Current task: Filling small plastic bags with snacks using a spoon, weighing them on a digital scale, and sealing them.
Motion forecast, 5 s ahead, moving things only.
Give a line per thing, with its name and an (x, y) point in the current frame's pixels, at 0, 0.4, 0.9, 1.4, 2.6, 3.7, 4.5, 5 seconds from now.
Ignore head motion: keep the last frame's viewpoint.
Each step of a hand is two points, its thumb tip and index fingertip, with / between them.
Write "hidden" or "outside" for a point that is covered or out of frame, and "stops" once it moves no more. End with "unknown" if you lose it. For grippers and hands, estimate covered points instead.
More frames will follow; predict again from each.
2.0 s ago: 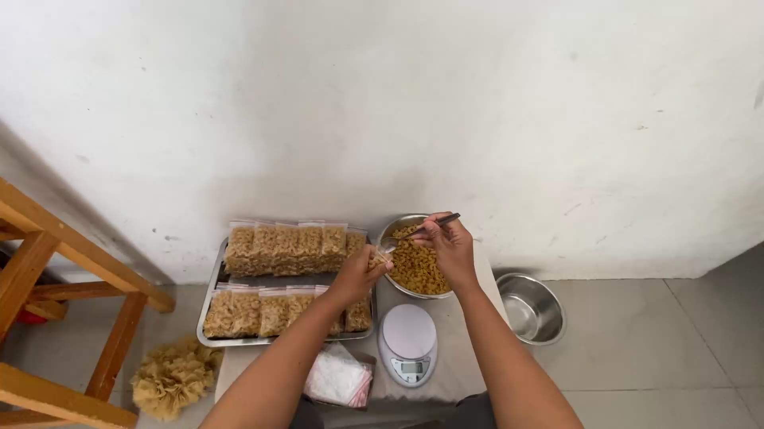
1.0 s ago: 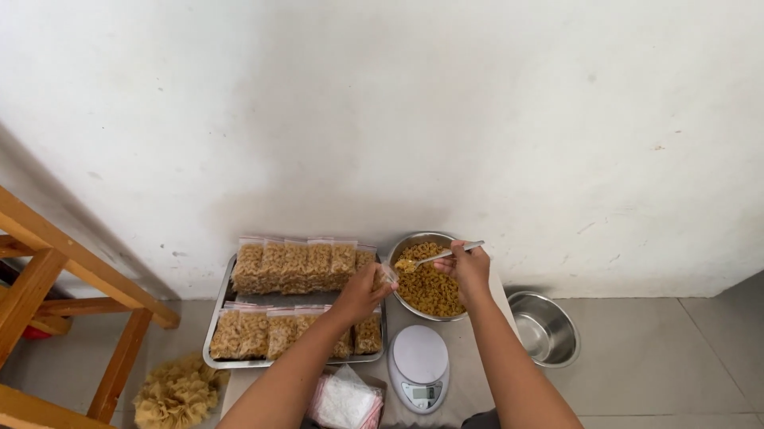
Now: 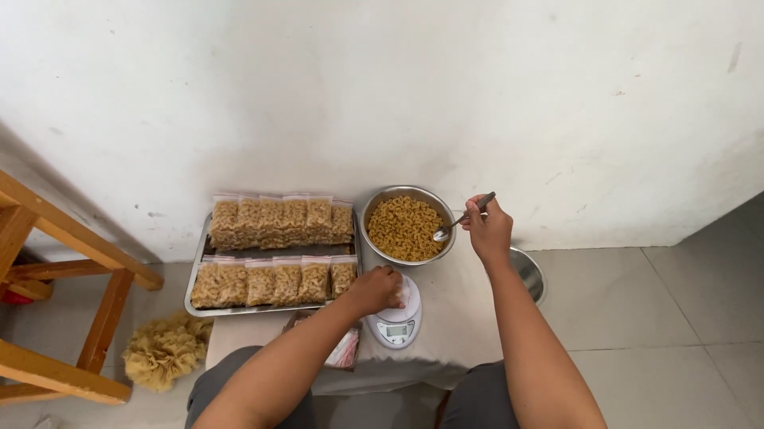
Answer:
metal spoon: (463, 218) (492, 227) (508, 236) (494, 235) (388, 204) (460, 210) (481, 232) (488, 238)
small zip bag of snacks: (395, 290) (391, 296) (391, 296) (401, 294) (351, 228) (376, 272) (391, 297) (391, 297)
left hand: (402, 306)/(395, 282) (376, 274)/(372, 260) (365, 276)/(362, 259) (408, 303)/(399, 281) (367, 230)/(356, 218) (386, 291)/(379, 276) (393, 282)/(380, 265) (368, 267)/(358, 253)
right hand: (471, 200)/(470, 206) (503, 209)/(501, 213) (520, 219)/(518, 223) (503, 217)/(501, 222) (395, 191)/(392, 195) (472, 196)/(469, 200) (489, 215)/(488, 220) (495, 222)/(495, 226)

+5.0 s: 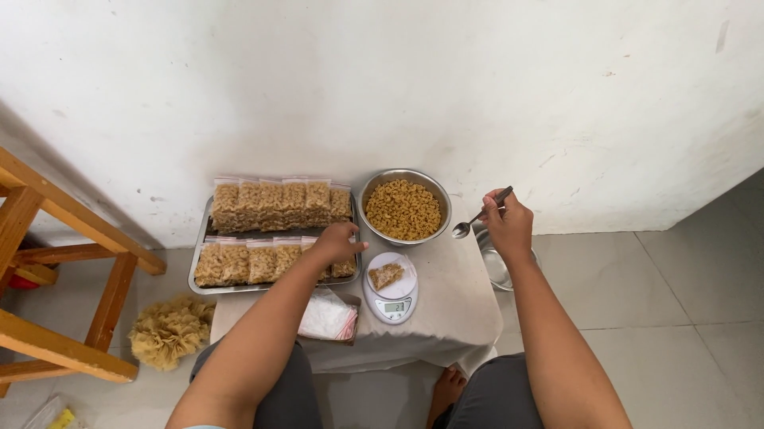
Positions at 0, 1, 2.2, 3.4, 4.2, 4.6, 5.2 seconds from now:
metal spoon: (481, 213) (423, 197) (392, 190) (398, 190) (391, 196) (427, 193) (456, 202)
small zip bag of snacks: (387, 275) (375, 234) (355, 210) (357, 210) (354, 212) (353, 212) (393, 272)
left hand: (365, 244)/(355, 231) (384, 244)/(374, 235) (366, 212)/(356, 204) (363, 215)/(350, 202) (364, 216)/(354, 203) (365, 215)/(353, 202) (400, 284)/(395, 265)
right hand: (488, 197)/(488, 202) (436, 177)/(432, 182) (404, 179)/(400, 181) (414, 178)/(410, 180) (402, 186)/(399, 189) (443, 182)/(441, 181) (463, 188)/(463, 193)

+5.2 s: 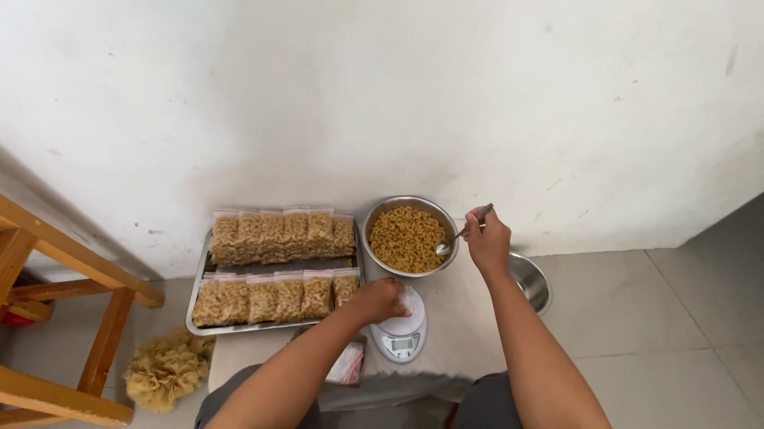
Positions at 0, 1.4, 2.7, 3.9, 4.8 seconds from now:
metal spoon: (463, 230) (458, 230) (399, 223) (463, 229) (496, 237)
small zip bag of snacks: (400, 300) (406, 305) (343, 241) (398, 296) (395, 309)
left hand: (407, 313)/(401, 293) (419, 317)/(407, 282) (356, 244)/(347, 238) (407, 308)/(399, 290) (345, 263)/(340, 255)
right hand: (470, 215)/(470, 220) (470, 214)/(467, 219) (414, 209)/(410, 213) (476, 214)/(472, 219) (514, 222)/(509, 227)

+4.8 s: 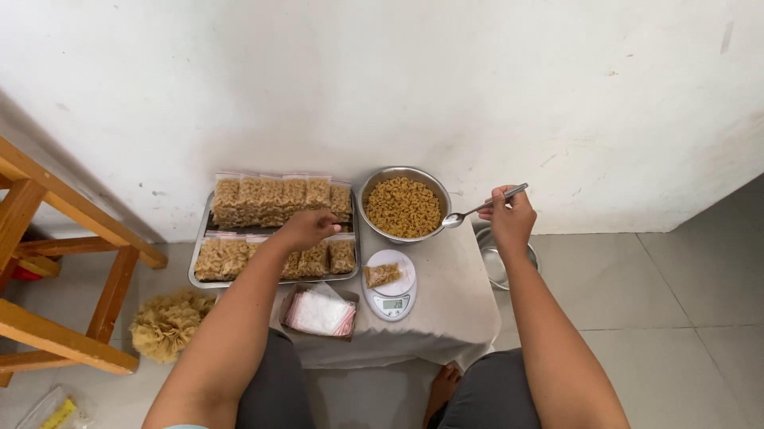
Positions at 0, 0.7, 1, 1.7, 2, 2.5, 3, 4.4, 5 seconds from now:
metal spoon: (483, 206) (443, 206) (427, 199) (394, 190) (382, 186) stops
small zip bag of snacks: (384, 274) (392, 276) (382, 276) (339, 192) (336, 195) (339, 187) (338, 192) (343, 202) (344, 204)
left hand: (338, 227)/(334, 221) (397, 289)/(386, 262) (391, 281)/(384, 271) (357, 191)/(346, 207) (344, 185)/(333, 198) (342, 194)/(335, 187) (337, 182)/(333, 185) (344, 189)/(344, 192) (343, 186)/(345, 190)
right hand: (500, 191)/(496, 196) (454, 189)/(451, 194) (435, 182)/(432, 191) (393, 184)/(401, 173) (335, 214)/(344, 206) (335, 203)/(349, 201) (334, 206)/(341, 197) (346, 188)/(348, 186) (347, 188)/(348, 187)

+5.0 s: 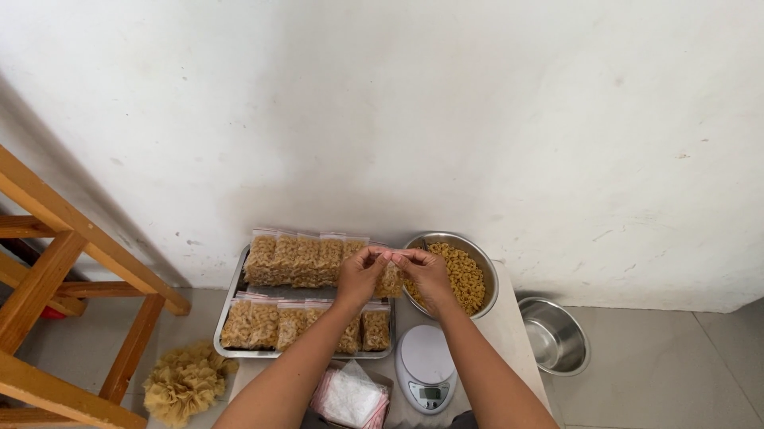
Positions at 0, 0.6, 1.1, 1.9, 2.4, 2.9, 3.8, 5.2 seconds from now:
small zip bag of snacks: (389, 275) (391, 273) (395, 272) (387, 268) (388, 271) (381, 294) (368, 322) (377, 344)
empty clear zip bag: (352, 393) (352, 393) (352, 393) (352, 393) (352, 393) (352, 393) (352, 393) (375, 350)
left hand: (388, 254)/(389, 257) (388, 252)/(392, 260) (387, 250)/(395, 256) (374, 250)/(381, 249) (387, 264)/(380, 261) (358, 262)/(353, 257) (269, 271)/(269, 264) (323, 275)/(321, 271)
right hand: (393, 257)/(393, 254) (393, 256)/(396, 256) (406, 253)/(403, 252) (393, 262)/(395, 253) (388, 269)/(395, 266) (380, 289)/(386, 289) (367, 320)/(377, 312) (388, 340)/(380, 327)

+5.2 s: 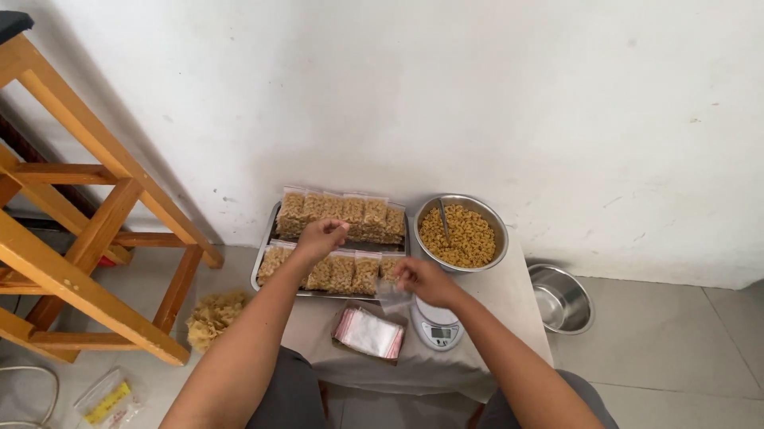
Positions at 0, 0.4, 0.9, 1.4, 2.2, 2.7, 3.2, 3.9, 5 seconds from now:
metal spoon: (444, 222) (444, 222) (444, 222) (444, 222) (444, 222) (444, 222) (444, 222) (444, 222) (461, 229)
empty clear zip bag: (393, 293) (426, 239) (437, 218) (427, 235) (420, 225) (422, 235) (423, 233) (404, 220) (414, 223)
left hand: (346, 228)/(344, 227) (415, 244)/(410, 249) (429, 234)/(426, 237) (424, 241)/(421, 247) (414, 231)/(410, 240) (425, 240)/(426, 227) (433, 247)/(432, 216) (416, 226)/(404, 214) (421, 235)/(413, 217)
right hand: (404, 286)/(397, 275) (433, 237)/(434, 235) (437, 228)/(435, 224) (435, 233)/(425, 237) (430, 230)/(426, 226) (433, 236)/(423, 233) (435, 239)/(423, 238) (445, 235)/(448, 228) (465, 230)/(481, 227)

